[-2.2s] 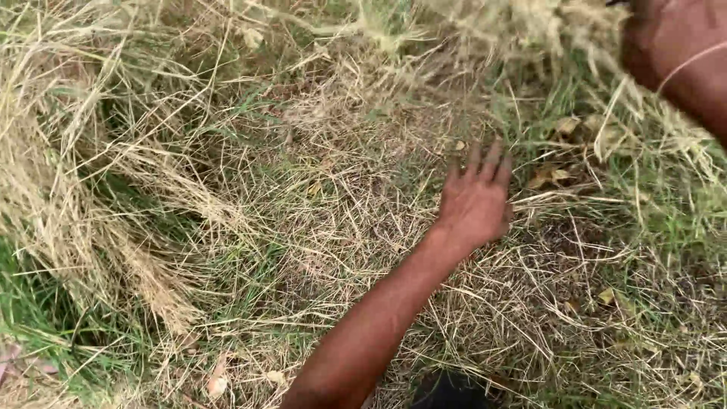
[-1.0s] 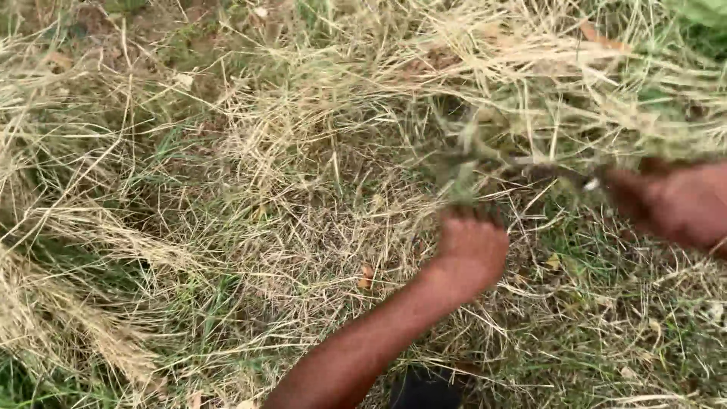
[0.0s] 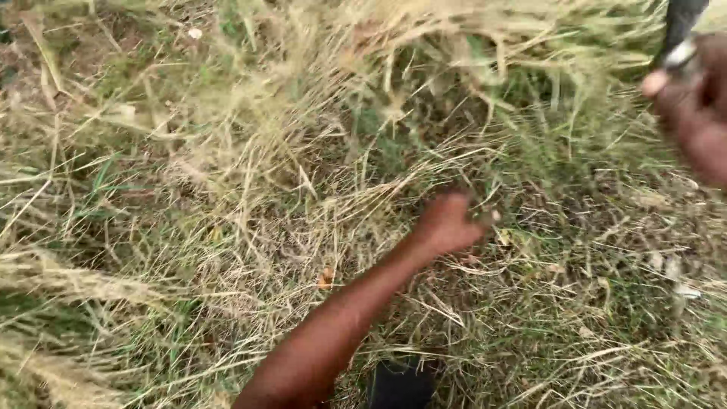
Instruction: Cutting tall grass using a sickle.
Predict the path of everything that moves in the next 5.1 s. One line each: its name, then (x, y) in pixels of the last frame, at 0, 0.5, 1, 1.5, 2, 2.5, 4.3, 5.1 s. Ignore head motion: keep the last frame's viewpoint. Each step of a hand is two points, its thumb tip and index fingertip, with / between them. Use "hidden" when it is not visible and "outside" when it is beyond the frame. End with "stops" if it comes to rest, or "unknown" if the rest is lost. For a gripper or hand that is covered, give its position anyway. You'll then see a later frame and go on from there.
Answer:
curved steel sickle: (685, 16) (627, 194) (579, 184) (556, 179) (572, 193) (599, 183) hidden (483, 160)
bunch of green and dry grass: hidden (537, 139) (537, 139) (535, 111) (555, 127) (547, 142) (360, 78) (475, 90)
left hand: (492, 219)/(477, 203) (502, 200)/(475, 184) (539, 179)/(488, 191) (555, 156)/(522, 146) (536, 150)/(525, 157) (542, 187)/(532, 194) (385, 114)/(386, 128) (456, 115)/(453, 122)
right hand: (643, 96)/(644, 102) (608, 266)/(589, 277) (579, 229)/(573, 252) (552, 237)/(552, 260) (585, 276)/(582, 282) (606, 275)/(612, 275) unknown

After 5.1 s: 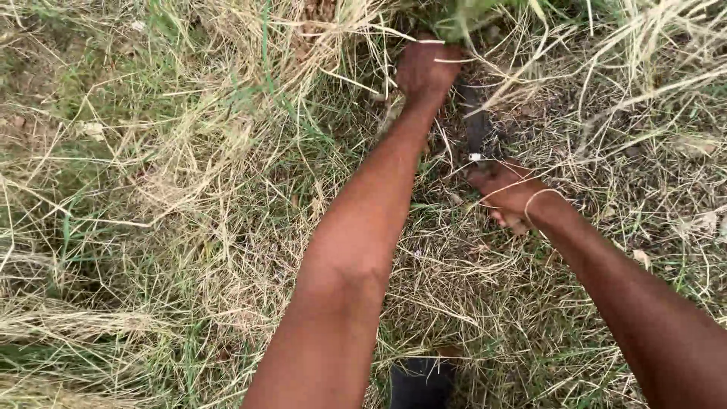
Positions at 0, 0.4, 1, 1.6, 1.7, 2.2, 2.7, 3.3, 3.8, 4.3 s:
curved steel sickle: (474, 108) (558, 157) (497, 86) (450, 121) (508, 148) (543, 151) (418, 175) (494, 190) (418, 179) (366, 220)
bunch of green and dry grass: (460, 20) (374, 10) (346, 33) (385, 10) (383, 7) (456, 134) (307, 132) (321, 50) (284, 142) (335, 111)
left hand: (443, 55)/(441, 64) (381, 42)/(380, 43) (356, 72)/(358, 70) (417, 34)/(411, 36) (407, 31)/(403, 37) (465, 205)/(462, 201) (334, 180)/(338, 165) (340, 114)/(330, 117) (294, 210)/(252, 198) (323, 172)/(316, 161)
right hand: (470, 176)/(471, 182) (575, 265)/(568, 246) (462, 168)/(457, 180) (467, 209)/(472, 216) (510, 238)/(511, 225) (558, 231)/(558, 229) (448, 249)/(450, 245) (550, 282)/(550, 269) (431, 266)/(432, 261) (393, 293)/(393, 289)

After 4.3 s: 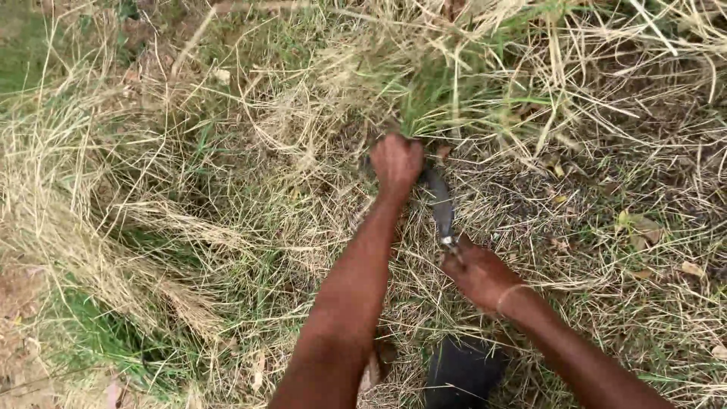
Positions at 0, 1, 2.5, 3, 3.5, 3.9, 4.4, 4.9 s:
curved steel sickle: (438, 193) hidden hidden outside outside outside outside outside
bunch of green and dry grass: (429, 93) outside outside outside outside outside outside outside
left hand: (404, 147)/(400, 137) outside outside outside (705, 51)/(704, 40) outside outside outside

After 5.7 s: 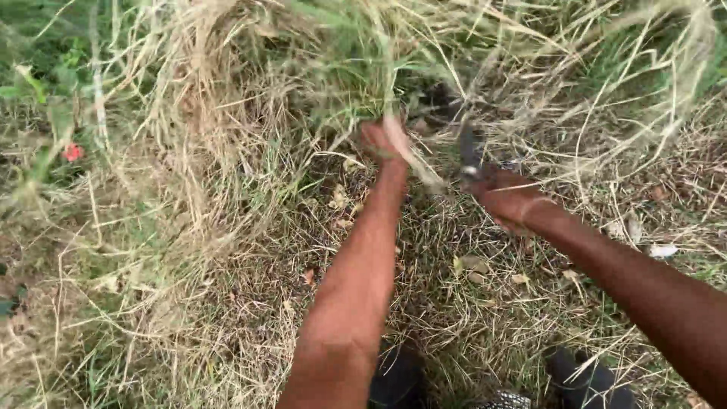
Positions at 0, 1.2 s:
curved steel sickle: (465, 128) (410, 123)
bunch of green and dry grass: (366, 77) (275, 49)
left hand: (390, 121)/(394, 132) (270, 100)/(271, 99)
right hand: (465, 183)/(472, 180) (426, 185)/(433, 159)

